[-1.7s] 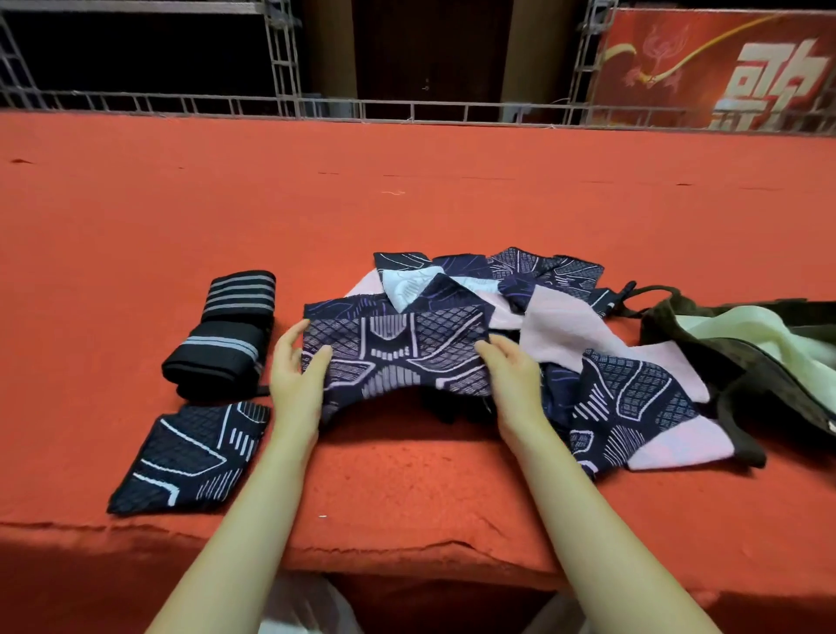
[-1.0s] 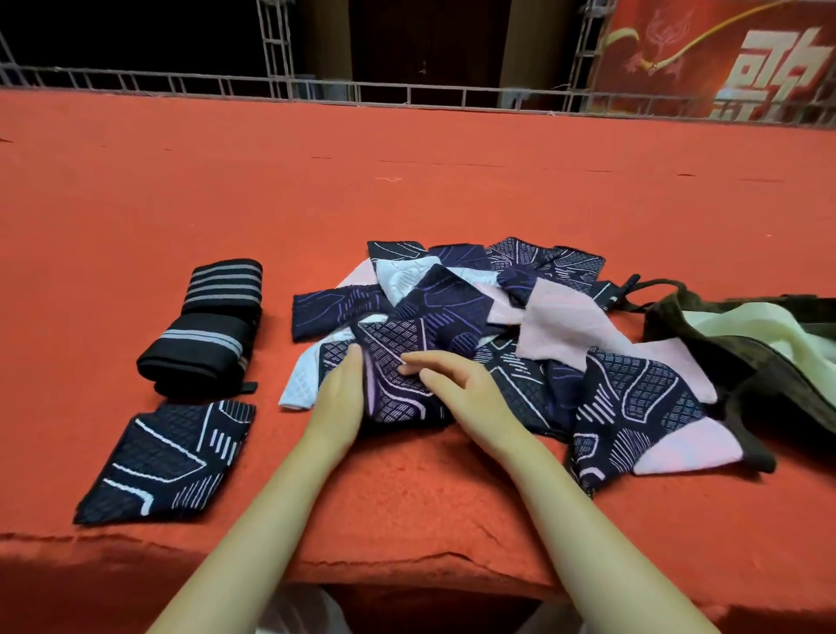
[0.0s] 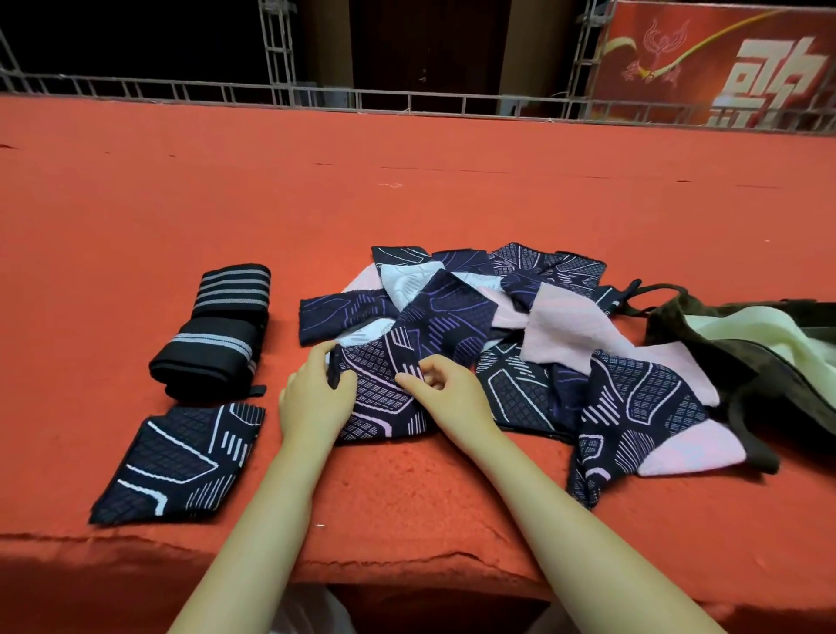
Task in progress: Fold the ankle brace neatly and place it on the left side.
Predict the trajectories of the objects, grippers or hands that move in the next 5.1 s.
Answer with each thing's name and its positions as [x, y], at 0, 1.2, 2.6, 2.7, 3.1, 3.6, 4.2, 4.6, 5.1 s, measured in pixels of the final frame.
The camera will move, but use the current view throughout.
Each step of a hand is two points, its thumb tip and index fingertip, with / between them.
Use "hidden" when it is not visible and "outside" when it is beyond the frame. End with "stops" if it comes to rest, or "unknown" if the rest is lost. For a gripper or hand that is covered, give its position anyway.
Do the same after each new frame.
black ankle brace with lilac pattern: [379, 390] [207, 461] [184, 480] stops
navy ankle brace with purple pattern: [448, 320] [448, 320] [492, 335] [491, 347] [505, 347] [457, 357] [457, 372] [464, 356] [444, 368]
left hand: [346, 370]/[336, 343] [158, 433]/[147, 377] [418, 333]/[428, 306] [414, 334]/[415, 307] [430, 372]/[441, 345] [384, 347]/[393, 330] [424, 351]/[425, 339] [436, 346]/[430, 327] [397, 352]/[406, 325]
right hand: [395, 374]/[410, 376] [297, 402]/[283, 399] [502, 316]/[498, 310] [505, 315]/[508, 319] [543, 305]/[528, 297] [477, 368]/[446, 366] [457, 356]/[459, 370] [471, 334]/[466, 343] [462, 351]/[459, 328]

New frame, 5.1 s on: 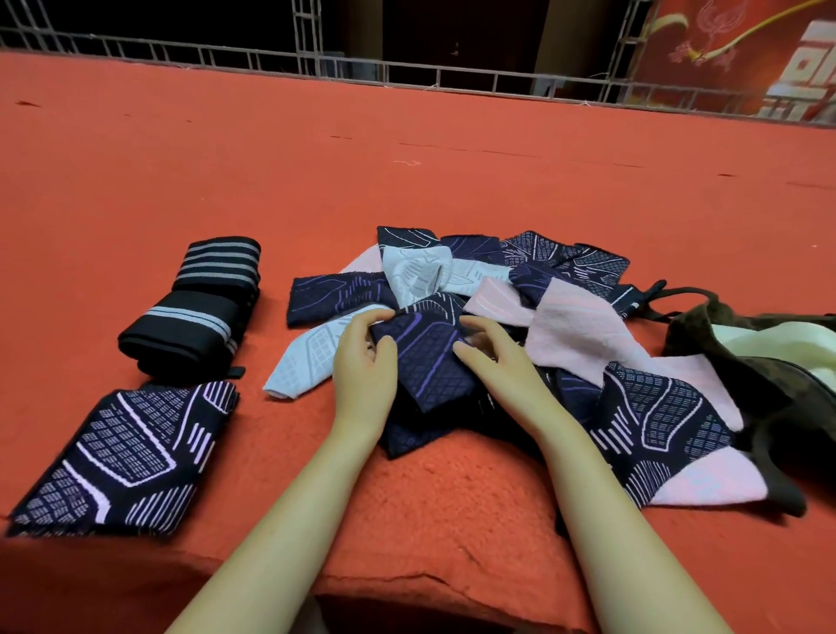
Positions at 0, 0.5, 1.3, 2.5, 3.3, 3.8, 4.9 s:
navy ankle brace with purple pattern: [426, 366] [415, 387] [424, 407] [417, 416] [150, 422] [107, 461] [107, 461]
left hand: [384, 342]/[395, 313] [379, 365]/[371, 352] [409, 362]/[410, 345] [390, 375]/[384, 349] [98, 379]/[88, 318] [266, 352]/[282, 326] [389, 316]/[413, 298]
right hand: [454, 345]/[454, 320] [427, 360]/[422, 321] [434, 337]/[424, 339] [432, 422]/[453, 369] [192, 400]/[189, 402] [368, 361]/[368, 346] [430, 298]/[438, 325]

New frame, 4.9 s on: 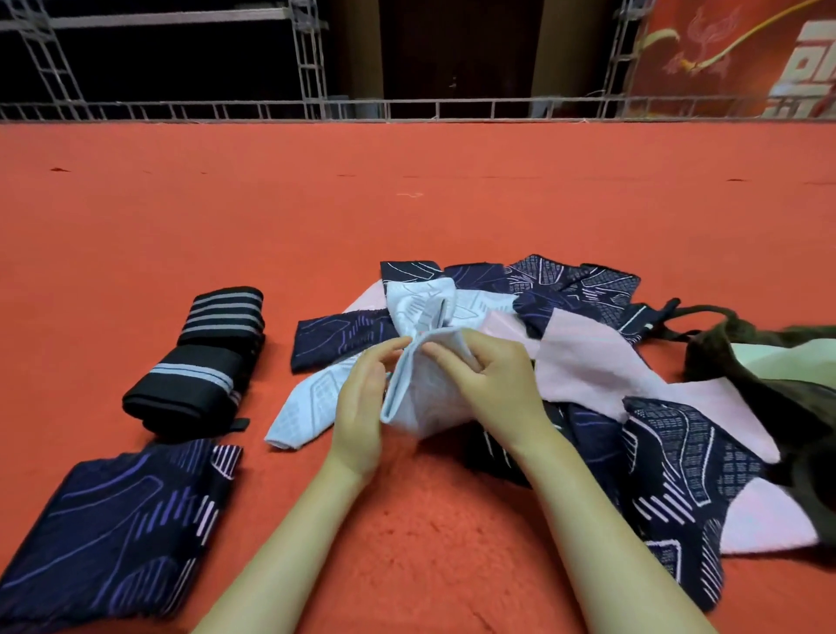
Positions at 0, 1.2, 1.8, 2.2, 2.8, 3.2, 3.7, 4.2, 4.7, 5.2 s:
light blue ankle brace: [428, 386] [416, 395] [428, 386] [441, 379] [420, 391] [411, 411] [424, 428] [433, 432] [422, 421] [410, 396]
left hand: [388, 361]/[410, 341] [329, 379]/[331, 356] [340, 371]/[322, 339] [423, 416]/[432, 381] [384, 368]/[395, 355] [394, 378]/[396, 357] [402, 389]/[395, 349] [404, 394]/[397, 373] [389, 386]/[381, 355] [384, 391]/[362, 350]
right hand: [427, 342]/[437, 368] [481, 350]/[480, 350] [503, 352]/[496, 345] [469, 346]/[464, 322] [441, 384]/[438, 335] [431, 364]/[419, 332] [435, 379]/[450, 374] [439, 386]/[457, 387] [447, 356]/[453, 352] [425, 386]/[437, 397]

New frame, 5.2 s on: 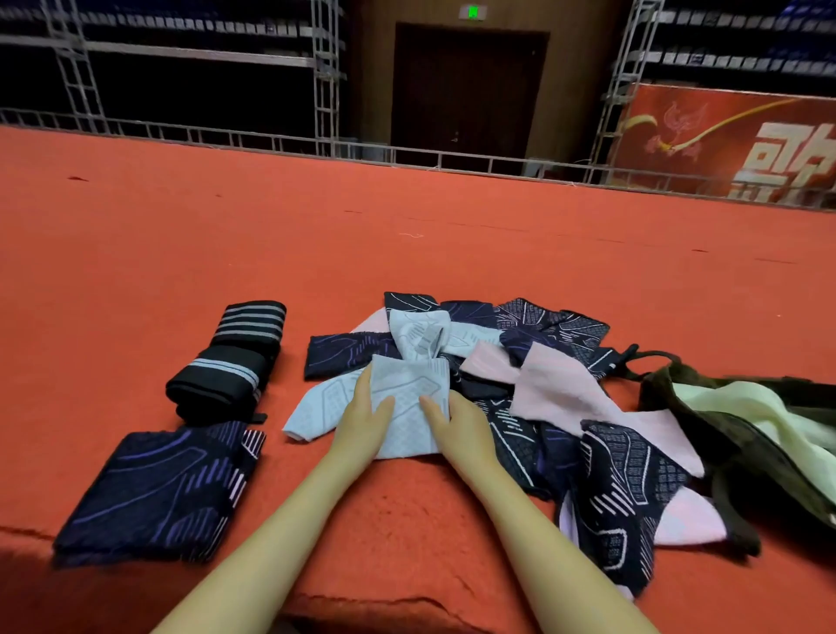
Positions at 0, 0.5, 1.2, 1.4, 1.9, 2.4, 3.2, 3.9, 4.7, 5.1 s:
light blue ankle brace: [409, 405] [289, 399] [206, 462] [218, 461] [184, 469] stops
light blue ankle brace: [323, 405] [323, 405] [323, 405] [323, 405] [337, 393] [344, 396] [477, 438] [421, 440] [414, 443] [430, 417]
left hand: [388, 399]/[371, 363] [244, 381]/[252, 329] [166, 445]/[172, 409] [178, 430]/[198, 384] [307, 381]/[322, 370] [306, 390]/[319, 380] [416, 346]/[430, 339] [355, 391]/[358, 373] [351, 400]/[358, 381] [372, 403]/[377, 382]
right hand: [423, 397]/[431, 409] [328, 384]/[323, 420] [229, 449]/[253, 474] [300, 414]/[303, 442] [390, 370]/[394, 376] [390, 379]/[388, 360] [461, 359]/[441, 353] [448, 408]/[459, 417] [449, 445]/[438, 443] [486, 389]/[483, 390]

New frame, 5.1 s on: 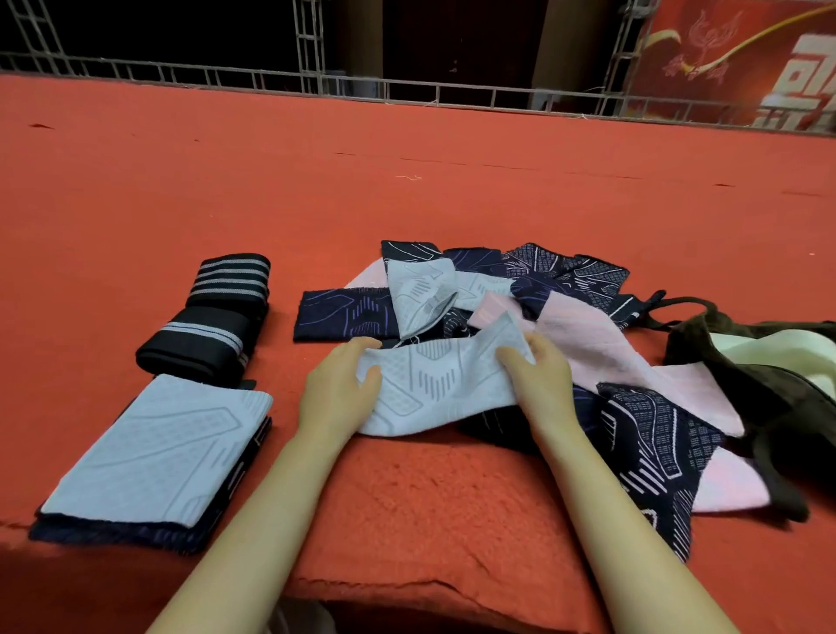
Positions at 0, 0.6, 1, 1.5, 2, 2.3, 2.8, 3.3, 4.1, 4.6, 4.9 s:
light blue ankle brace: [438, 383] [427, 386] [411, 384] [404, 387] [408, 391] [407, 392] [415, 395] [429, 397] [409, 405] [163, 458] [187, 449]
left hand: [372, 366]/[377, 342] [405, 374]/[410, 341] [386, 375]/[401, 357] [368, 374]/[391, 354] [377, 367]/[397, 338] [374, 366]/[395, 338] [376, 367]/[397, 344] [398, 379]/[405, 339] [377, 373]/[383, 326] [130, 424]/[136, 366] [195, 386]/[195, 336]
right hand: [500, 347]/[496, 349] [461, 369]/[452, 347] [423, 392]/[428, 335] [422, 343]/[417, 348] [426, 347]/[423, 345] [428, 347]/[434, 353] [433, 362]/[440, 336] [455, 372]/[459, 354] [415, 389]/[462, 349] [211, 418]/[247, 394] [329, 375]/[345, 360]

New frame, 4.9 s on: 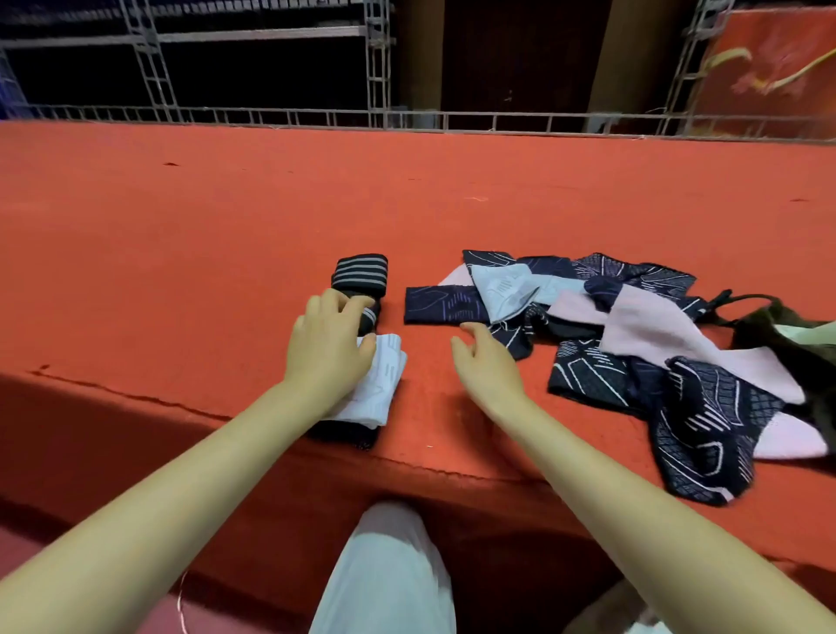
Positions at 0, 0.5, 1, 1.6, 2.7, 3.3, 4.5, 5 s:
pink ankle brace: [679, 340] [679, 340] [660, 331] [512, 343] [528, 353] [497, 351] [514, 363] [514, 366]
left hand: [365, 336]/[363, 303] [581, 337]/[587, 318] [623, 297]/[621, 268] [459, 311]/[454, 291] [511, 352]/[521, 350] [497, 314]/[518, 325] [481, 340]/[482, 318] [501, 346]/[482, 319]
right hand: [455, 333]/[460, 327] [662, 381]/[674, 370] [668, 381]/[674, 387] [586, 343]/[618, 342] [583, 332]/[576, 326] [522, 361]/[510, 345] [546, 339]/[545, 344] [526, 348]/[555, 326]

